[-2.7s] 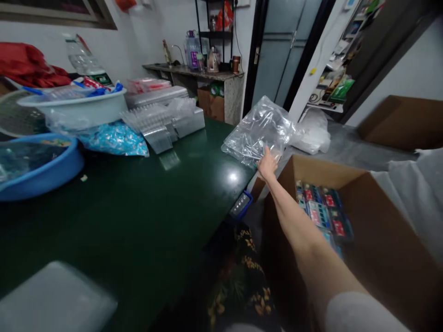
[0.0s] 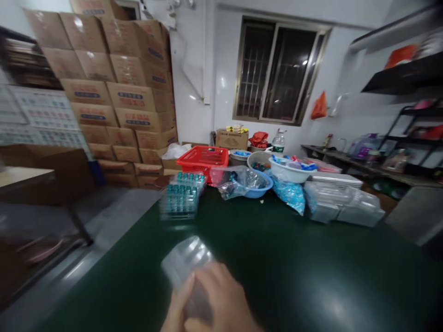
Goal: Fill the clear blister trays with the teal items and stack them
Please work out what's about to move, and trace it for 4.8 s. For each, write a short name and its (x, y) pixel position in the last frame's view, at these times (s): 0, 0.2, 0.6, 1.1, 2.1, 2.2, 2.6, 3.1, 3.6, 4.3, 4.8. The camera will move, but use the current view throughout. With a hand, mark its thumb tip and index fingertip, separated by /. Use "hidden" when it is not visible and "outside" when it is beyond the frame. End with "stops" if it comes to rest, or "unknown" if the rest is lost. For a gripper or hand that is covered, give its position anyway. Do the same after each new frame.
stack of clear blister trays: (190, 272) (197, 294) (202, 300) (208, 300) (148, 303) (140, 306) (153, 299) (160, 293) (166, 303) (182, 305) (174, 311)
clear blister tray: hidden hidden hidden hidden (189, 254) (189, 255) (200, 249) (198, 245) (221, 221) (225, 223) (225, 223)
left hand: (197, 288)/(197, 273) (189, 285)/(193, 284) (201, 297)/(208, 307) (206, 298)/(217, 311) (137, 318)/(136, 313) (130, 319)/(130, 315) (139, 303)/(140, 297) (151, 285)/(152, 279) (157, 294)/(161, 290) (185, 304)/(194, 298) (167, 314)/(167, 302)
right hand: (194, 309)/(192, 279) (199, 303)/(199, 298) (204, 311)/(205, 313) (212, 308)/(214, 316) (220, 231)/(220, 235) (217, 230)/(217, 233) (205, 258)/(211, 232) (203, 244)/(205, 242) (211, 240)/(216, 228) (184, 322)/(187, 329) (199, 308)/(203, 312)

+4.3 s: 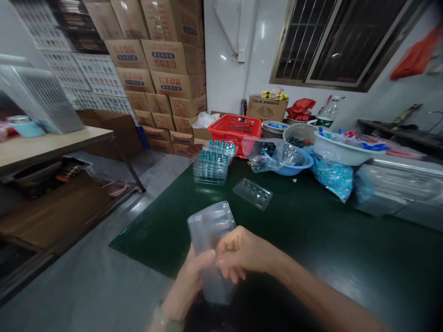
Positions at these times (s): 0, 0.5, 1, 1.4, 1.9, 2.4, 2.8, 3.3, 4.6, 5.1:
stack of clear blister trays: (215, 251) (208, 253) (138, 225) (174, 223) stops
clear blister tray: (253, 193) (253, 193) (253, 193) (253, 193) (253, 193) (253, 193) (253, 193) (253, 193) (253, 193) (252, 181)
clear blister tray: hidden hidden (230, 222) (227, 229) (225, 256) (228, 258) (231, 256) (238, 219) (248, 205) (248, 205)
clear blister tray: hidden hidden hidden hidden hidden hidden (215, 265) (187, 270) (241, 234) (241, 234)
left hand: (218, 252)/(225, 249) (202, 253)/(202, 245) (162, 238)/(137, 204) (208, 227)/(194, 196) (212, 229)/(229, 219) (214, 229)/(234, 219) (218, 234)/(225, 214) (170, 256)/(186, 239) (197, 245)/(186, 211) (175, 234)/(183, 198)
right hand: (218, 264)/(220, 269) (231, 259)/(235, 263) (234, 239)/(235, 245) (235, 233)/(239, 238) (216, 263)/(219, 273) (220, 261)/(222, 271) (234, 256)/(241, 266) (241, 233)/(241, 239) (257, 215)/(258, 204) (260, 189)/(265, 182)

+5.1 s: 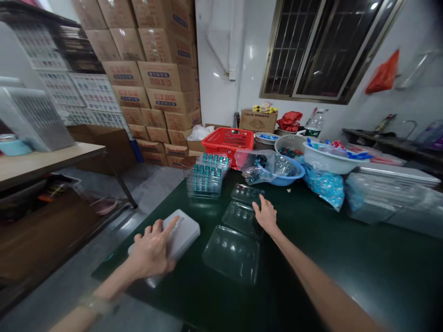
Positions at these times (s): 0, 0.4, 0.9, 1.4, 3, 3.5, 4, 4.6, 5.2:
stack of clear blister trays: (168, 243) (170, 254) (175, 279) (197, 283) hidden (266, 281) (263, 267) (228, 258) (271, 291)
clear blister tray: (242, 219) (242, 219) (242, 219) (242, 219) (251, 216) stops
right hand: (255, 203)/(260, 195) (178, 249)/(178, 252) (175, 263)/(176, 275) (197, 267)/(199, 285) (275, 219)/(273, 219) (272, 284)/(274, 294) (292, 276)/(294, 281) (310, 249)/(302, 248) (277, 302)/(274, 309)

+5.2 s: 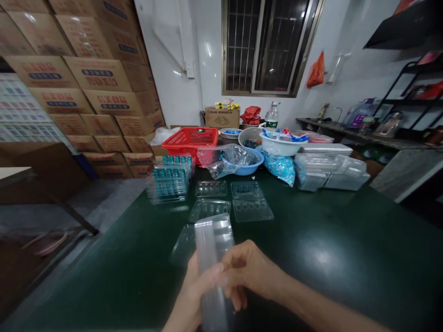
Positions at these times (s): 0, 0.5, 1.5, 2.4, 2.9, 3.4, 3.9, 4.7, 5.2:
stack of clear blister trays: (216, 269) (221, 268) (212, 278) hidden hidden (223, 243) (234, 262) (239, 247) hidden
clear blister tray: hidden hidden hidden (259, 199) (275, 187) stops
left hand: (225, 261)/(228, 248) (221, 261)/(216, 247) (229, 288)/(228, 262) unknown
right hand: (222, 276)/(223, 284) (239, 271)/(243, 274) (218, 330)/(223, 327) (288, 218)/(290, 223) (278, 200)/(280, 198) (237, 253)/(237, 254) (240, 271)/(243, 274) (256, 264)/(255, 265) (326, 229)/(317, 232)

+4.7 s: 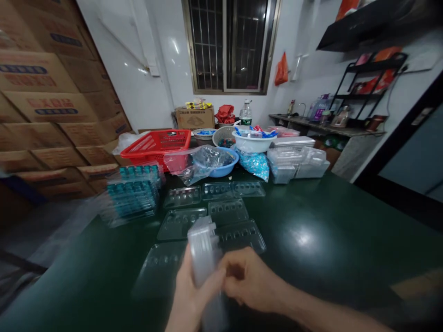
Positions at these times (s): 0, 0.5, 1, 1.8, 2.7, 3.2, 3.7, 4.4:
stack of clear blister trays: (206, 267) hidden hidden (215, 287) (200, 279) (176, 282) (160, 295) (179, 315)
clear blister tray: (241, 238) (241, 238) (241, 238) (241, 238) (241, 238) (241, 238) (220, 249) (215, 253)
clear blister tray: hidden (282, 210) (258, 211) stops
clear blister tray: hidden hidden hidden hidden (267, 228) (278, 241) (270, 242) (270, 242)
right hand: (226, 283)/(224, 286) (297, 223)/(290, 226) (256, 231)/(256, 230) (220, 309)/(224, 314) (295, 259)/(300, 266) (300, 260)/(297, 264) (232, 286)/(233, 280) outside

